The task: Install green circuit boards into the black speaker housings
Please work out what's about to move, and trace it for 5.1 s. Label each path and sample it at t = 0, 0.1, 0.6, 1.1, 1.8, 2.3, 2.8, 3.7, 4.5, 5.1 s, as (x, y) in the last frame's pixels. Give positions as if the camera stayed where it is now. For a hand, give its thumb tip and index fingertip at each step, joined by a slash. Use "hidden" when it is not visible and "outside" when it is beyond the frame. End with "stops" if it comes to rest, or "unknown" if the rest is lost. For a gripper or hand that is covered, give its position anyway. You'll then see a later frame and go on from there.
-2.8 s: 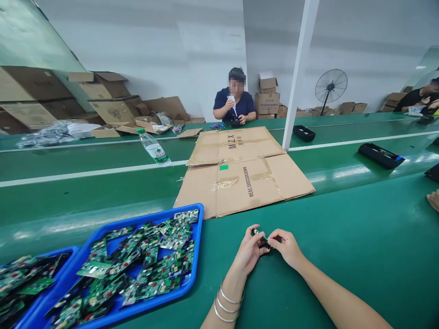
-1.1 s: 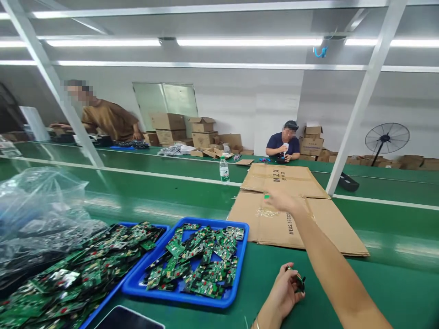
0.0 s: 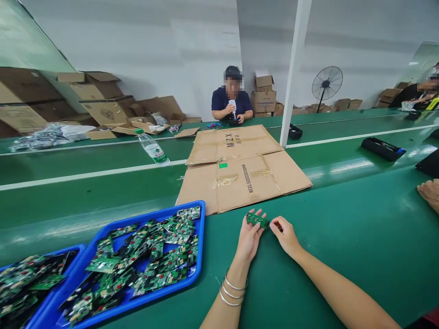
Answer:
green circuit board: (257, 220) (257, 220) (258, 221) (256, 221) (256, 227) (254, 230) (263, 237) (249, 224) (243, 221) (238, 218)
black speaker housing: (233, 122) (233, 122) (233, 122) (233, 122) (233, 122) (233, 122) (233, 122) (254, 153) (254, 153) (260, 182)
left hand: (261, 222)/(253, 212) (261, 222)/(253, 214) (263, 223)/(254, 220) (261, 222)/(252, 217) (259, 230)/(250, 211) (255, 233)/(251, 214) (263, 248)/(268, 224) (261, 223)/(242, 222) unknown
right hand: (271, 223)/(271, 227) (268, 227)/(270, 229) (267, 226)/(268, 232) (269, 223)/(269, 228) (268, 233)/(265, 238) (265, 236)/(264, 241) (261, 252)/(267, 253) (255, 173)/(253, 170) (247, 166)/(249, 165) (253, 195)/(254, 198)

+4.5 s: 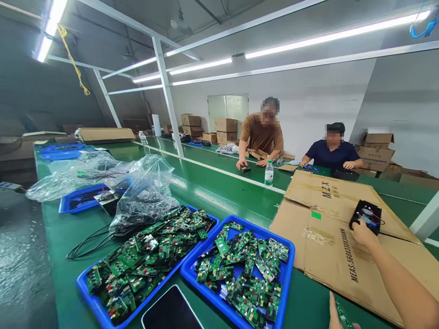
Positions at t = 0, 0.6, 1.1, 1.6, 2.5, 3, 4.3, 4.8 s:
green circuit board: (344, 315) (340, 305) outside outside outside outside outside outside
black speaker housing: (366, 218) (386, 276) outside outside outside outside outside outside
right hand: (352, 230)/(354, 229) (371, 287)/(368, 291) outside (320, 273)/(326, 273) outside/(373, 316) outside outside outside

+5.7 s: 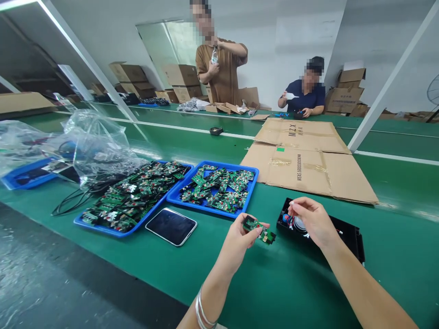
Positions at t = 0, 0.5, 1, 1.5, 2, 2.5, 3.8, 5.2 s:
green circuit board: (259, 230) (263, 237) (265, 239) (261, 238) (260, 239) (277, 252) (293, 214) (304, 220)
left hand: (263, 226)/(255, 223) (266, 236)/(272, 232) (269, 242)/(274, 233) (266, 246)/(269, 248) (267, 244)/(270, 237) (282, 257)/(281, 243) (299, 218)/(292, 208) (300, 225)/(308, 208)
right hand: (292, 206)/(291, 206) (271, 234)/(270, 240) (273, 239)/(267, 238) (273, 247)/(265, 240) (268, 241)/(262, 238) (316, 230)/(308, 223) (313, 218)/(311, 221) (306, 224)/(308, 228)

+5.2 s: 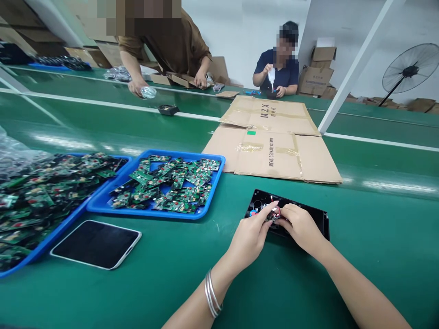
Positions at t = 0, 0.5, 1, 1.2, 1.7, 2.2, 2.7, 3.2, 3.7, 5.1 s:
green circuit board: (272, 215) (260, 213) (261, 212) (262, 213) (264, 213) (267, 217) (268, 216) (261, 210) (278, 222) (437, 209)
black speaker housing: (288, 219) (288, 219) (288, 219) (288, 219) (288, 219) (288, 219) (288, 219) (293, 225) (300, 227) (429, 204)
black speaker housing: (272, 94) (272, 94) (272, 94) (272, 94) (272, 94) (272, 94) (272, 94) (272, 94) (272, 94) (275, 126)
left hand: (268, 221)/(277, 201) (262, 217)/(260, 201) (267, 215)/(263, 206) (268, 215)/(263, 208) (270, 217)/(265, 211) (270, 221)/(270, 213) (270, 220)/(269, 216) (265, 214)/(262, 205) (270, 206)/(257, 224) (279, 144)/(271, 131)
right hand: (276, 217)/(278, 221) (279, 211)/(275, 207) (282, 219)/(282, 217) (277, 218)/(276, 222) (278, 212)/(277, 219) (277, 216)/(276, 220) (278, 218)/(273, 213) (312, 202)/(305, 199) (293, 247)/(288, 198) (414, 205)/(425, 182)

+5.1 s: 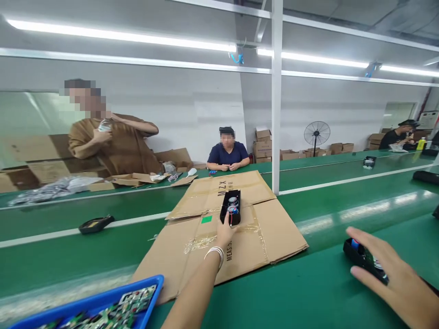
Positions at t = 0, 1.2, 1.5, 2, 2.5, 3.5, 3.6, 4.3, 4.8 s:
black speaker housing: (231, 207) outside outside stops
left hand: (239, 225)/(228, 214) outside outside outside outside outside outside outside outside
right hand: (358, 267)/(353, 235) outside outside outside outside outside outside outside outside

